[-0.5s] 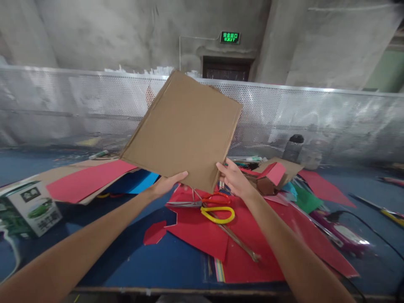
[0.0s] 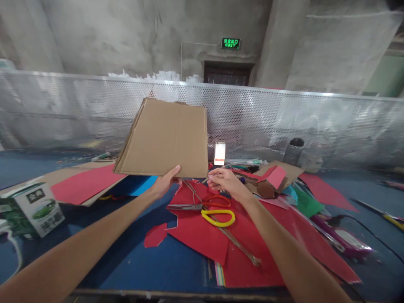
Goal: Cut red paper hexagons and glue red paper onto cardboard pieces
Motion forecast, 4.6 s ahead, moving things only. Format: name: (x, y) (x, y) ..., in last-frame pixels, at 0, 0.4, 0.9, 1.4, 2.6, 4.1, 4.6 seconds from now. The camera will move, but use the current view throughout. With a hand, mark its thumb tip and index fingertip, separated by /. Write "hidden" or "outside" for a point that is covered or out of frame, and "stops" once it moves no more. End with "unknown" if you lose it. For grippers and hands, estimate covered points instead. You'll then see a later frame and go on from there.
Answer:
large brown cardboard sheet: (168, 139) (173, 138) (174, 139) (166, 149) (174, 168) (172, 171) (172, 171)
red-covered cardboard model with long neck: (266, 182) (266, 182) (266, 182) hidden (265, 176) (214, 164) (204, 174)
left hand: (181, 167)/(181, 173) (183, 170)/(184, 179) (183, 172)/(183, 183) (176, 164)/(175, 168) (173, 175)/(168, 204) (213, 177)/(215, 156) (208, 186)/(210, 164)
right hand: (207, 177)/(210, 176) (205, 180)/(212, 185) (216, 175)/(220, 180) unknown

